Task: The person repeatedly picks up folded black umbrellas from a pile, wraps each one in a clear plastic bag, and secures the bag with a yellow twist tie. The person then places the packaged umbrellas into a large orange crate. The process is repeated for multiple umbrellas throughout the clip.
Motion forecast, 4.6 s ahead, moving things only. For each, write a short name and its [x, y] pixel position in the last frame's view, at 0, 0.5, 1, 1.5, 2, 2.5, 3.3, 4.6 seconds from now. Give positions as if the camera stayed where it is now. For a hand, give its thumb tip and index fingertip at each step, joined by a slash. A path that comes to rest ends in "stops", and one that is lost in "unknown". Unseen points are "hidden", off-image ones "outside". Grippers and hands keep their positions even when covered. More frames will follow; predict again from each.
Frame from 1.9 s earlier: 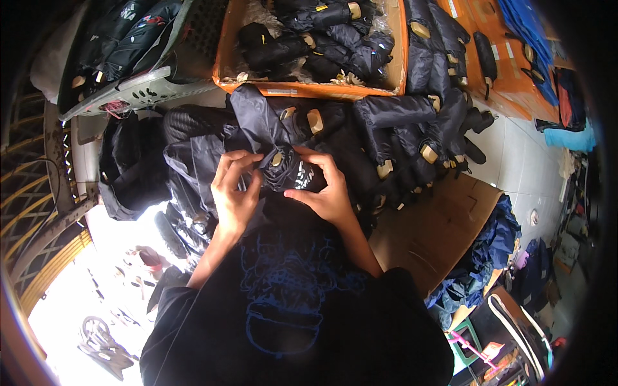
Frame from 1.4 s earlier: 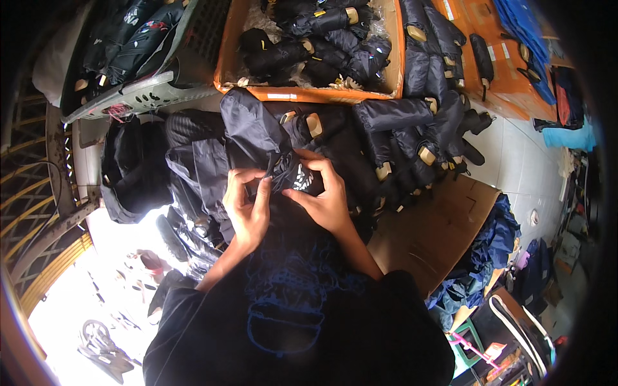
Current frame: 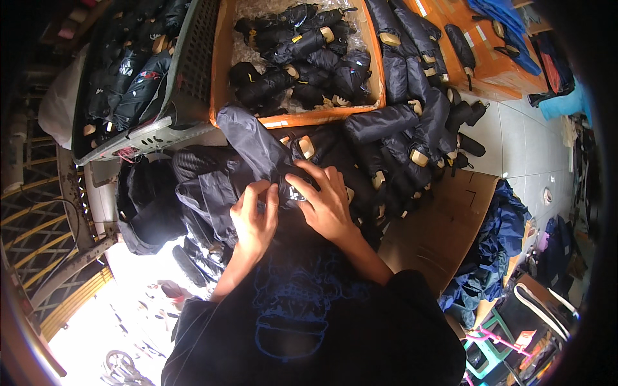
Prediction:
folded black umbrella with white print: [294, 193] [301, 193] [299, 193] [301, 199] [299, 208] [292, 220] [287, 213] [292, 191]
black fabric umbrella sleeve: [253, 143] [260, 140] [263, 134] [266, 143] [275, 135] [261, 165] [251, 146] [232, 141]
left hand: [272, 188]/[266, 187] [286, 195]/[283, 193] [282, 190]/[278, 187] [289, 198]/[285, 195] [284, 168]/[296, 162] [280, 197]/[288, 193] [280, 178]/[279, 167] [272, 184]/[266, 142]
right hand: [299, 197]/[286, 177] [292, 197]/[295, 174] [284, 203]/[295, 175] [286, 201]/[297, 178] [287, 199]/[307, 171] [283, 217]/[285, 203] [280, 204]/[282, 176] [276, 208]/[293, 169]

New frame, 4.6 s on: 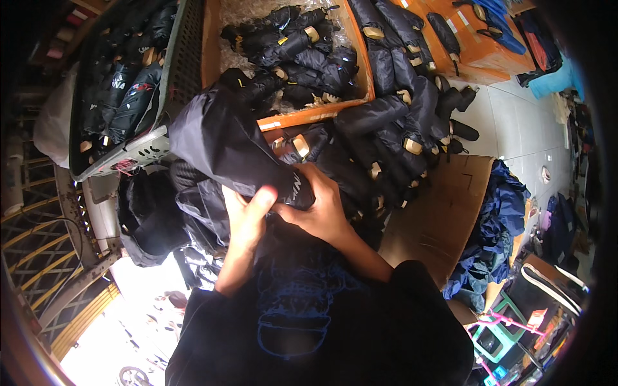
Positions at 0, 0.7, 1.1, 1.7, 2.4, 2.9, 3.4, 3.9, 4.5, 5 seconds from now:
folded black umbrella with white print: [290, 188] [269, 191] [271, 174] [258, 168] [253, 161] [265, 160] [244, 157] [242, 148] [261, 157] [328, 166]
black fabric umbrella sleeve: [227, 145] [206, 150] [214, 152] [220, 139] [216, 137] [232, 134] [212, 133] [227, 136] [252, 148] [323, 165]
left hand: [269, 182]/[260, 143] [253, 190]/[265, 145] [246, 183]/[253, 135] [257, 149]/[245, 126] [253, 167]/[268, 138] [298, 170]/[297, 141] [261, 179]/[267, 126] [284, 176]/[277, 144] [306, 181]/[296, 159] [259, 205]/[252, 187]
right hand: [275, 207]/[289, 167] [286, 188]/[285, 187] [276, 196]/[298, 162] [272, 198]/[287, 166] [278, 206]/[279, 176] [291, 200]/[289, 177] [295, 196]/[289, 166] [287, 188]/[286, 158] [290, 193]/[304, 167] [358, 174]/[359, 160]

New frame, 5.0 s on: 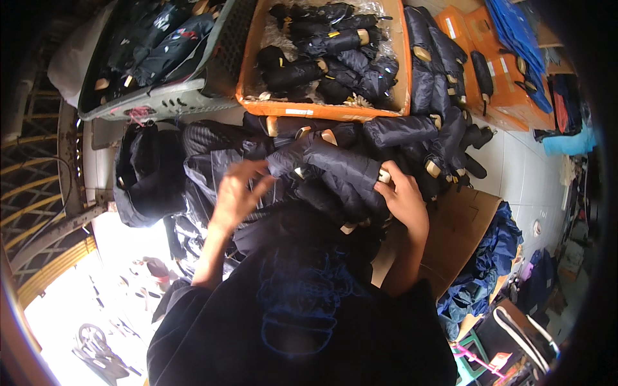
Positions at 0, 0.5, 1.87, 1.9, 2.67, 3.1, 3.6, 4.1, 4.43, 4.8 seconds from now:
folded black umbrella with white print: [348, 166] [309, 130] [310, 125] stops
black fabric umbrella sleeve: [343, 164] [307, 130] [306, 124] stops
folded black umbrella with yellow tag: [321, 200] [321, 200] [337, 189] [336, 189] [325, 195] [320, 201] [321, 189] [318, 190] [307, 180] [301, 197]
black fabric umbrella sleeve: hidden hidden [273, 143] [275, 144] [266, 146] [270, 151] [257, 164] [248, 167] [252, 167] [246, 167]
left hand: [273, 188]/[270, 169] [267, 204]/[269, 191] [286, 164]/[284, 159] [287, 164]/[285, 160] [288, 173]/[285, 168] [287, 178]/[285, 173] [289, 189]/[287, 178] [275, 184]/[267, 170] [277, 187]/[267, 171] [275, 188]/[269, 175]
right hand: [378, 181]/[381, 168] [330, 142]/[337, 129] [336, 178]/[322, 158] [334, 181]/[322, 160] [317, 207]/[322, 177] [320, 219]/[325, 183] [317, 202]/[329, 178] [317, 210]/[327, 177] [304, 198]/[316, 162] [307, 211]/[304, 176]

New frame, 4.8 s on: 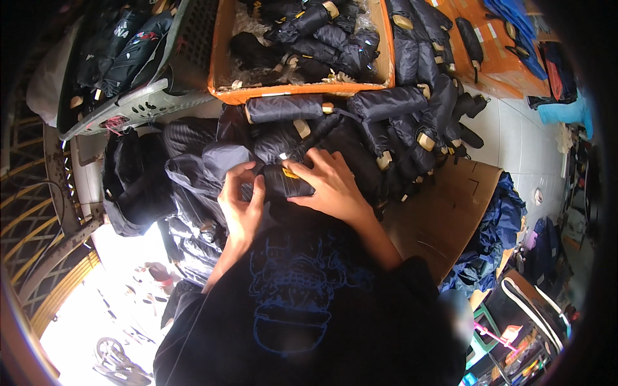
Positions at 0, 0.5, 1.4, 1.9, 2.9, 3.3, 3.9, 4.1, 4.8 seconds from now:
folded black umbrella with yellow tag: [290, 183] [294, 171] [266, 188] [275, 186] [275, 185] [296, 185] [282, 185] [279, 193] [297, 194]
black fabric umbrella sleeve: [226, 160] [233, 157] [234, 139] [244, 136] [244, 136] [229, 137] [235, 132] [235, 133] [240, 140]
left hand: [259, 178]/[251, 165] [264, 181]/[263, 167] [253, 179]/[239, 169] [277, 186]/[251, 166] [242, 175]/[252, 160] [241, 163]/[231, 152] [237, 158]/[237, 143] [243, 160]/[245, 146] [240, 170]/[236, 154]
right hand: [295, 199]/[288, 162] [286, 193]/[295, 156] [268, 195]/[277, 174] [276, 151]/[274, 151] [265, 193]/[267, 157] [293, 187]/[278, 157] [282, 201]/[262, 151] [283, 209]/[258, 159] [299, 206]/[276, 172]

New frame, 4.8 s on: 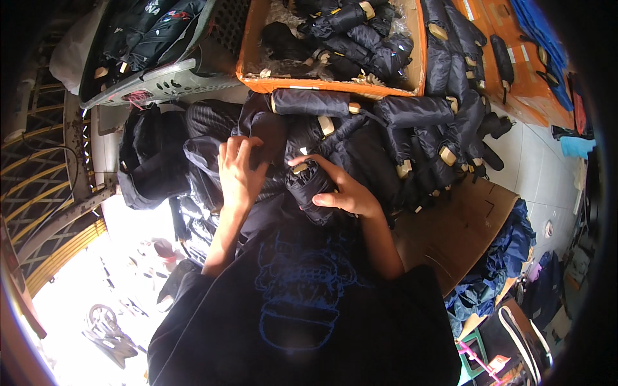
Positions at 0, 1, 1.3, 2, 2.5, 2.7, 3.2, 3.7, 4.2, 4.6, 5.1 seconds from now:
folded black umbrella with yellow tag: [313, 190] [310, 192] [312, 191] [305, 196] [302, 196] [303, 196] [306, 195] [301, 199] [310, 194] [297, 172] [300, 147]
black fabric umbrella sleeve: [263, 128] [276, 133] [273, 135] [267, 134] [261, 136] [261, 136] [262, 137] [268, 135] [278, 137] [230, 112] [256, 103]
left hand: [259, 158]/[257, 142] [278, 158]/[274, 150] [280, 167]/[280, 156] [273, 178]/[276, 168] [270, 177]/[267, 174] [280, 186]/[275, 181] [288, 190]/[283, 185] [283, 167]/[293, 162] [280, 170]/[308, 155] [263, 134]/[277, 103] [270, 133]/[281, 100]
right hand: [314, 203]/[295, 165] [301, 191]/[301, 167] [300, 187]/[306, 162] [303, 182]/[307, 164] [295, 189]/[305, 164] [297, 188]/[307, 165] [298, 186]/[310, 166] [311, 183]/[315, 179] [296, 198]/[315, 166] [301, 182]/[307, 152] [301, 175]/[325, 149]

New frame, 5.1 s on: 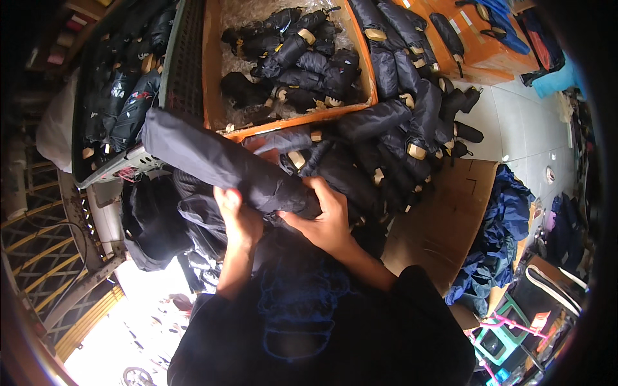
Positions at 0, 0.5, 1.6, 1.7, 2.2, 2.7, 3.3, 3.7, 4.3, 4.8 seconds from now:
folded black umbrella with yellow tag: [270, 189] [266, 183] [274, 182] [275, 184] [271, 175] [274, 174] [266, 159] [271, 157] [255, 147] [274, 152]
black fabric umbrella sleeve: [224, 162] [227, 157] [239, 148] [238, 150] [245, 153] [255, 152] [253, 142] [262, 146] [245, 134] [268, 141]
left hand: [238, 187]/[245, 153] [254, 173]/[256, 144] [295, 194]/[300, 165] [294, 193]/[305, 166] [255, 182]/[278, 136] [313, 204]/[313, 179] [291, 162]/[283, 136] [314, 194]/[303, 168] [265, 150]/[273, 136] [291, 152]/[283, 131]
right hand: [280, 212]/[295, 185] [281, 219]/[281, 187] [288, 232]/[281, 191] [292, 230]/[288, 189] [292, 209]/[309, 169] [295, 213]/[288, 180] [286, 196]/[279, 174] [287, 192]/[291, 161] [289, 194]/[281, 155] [291, 185]/[291, 153]

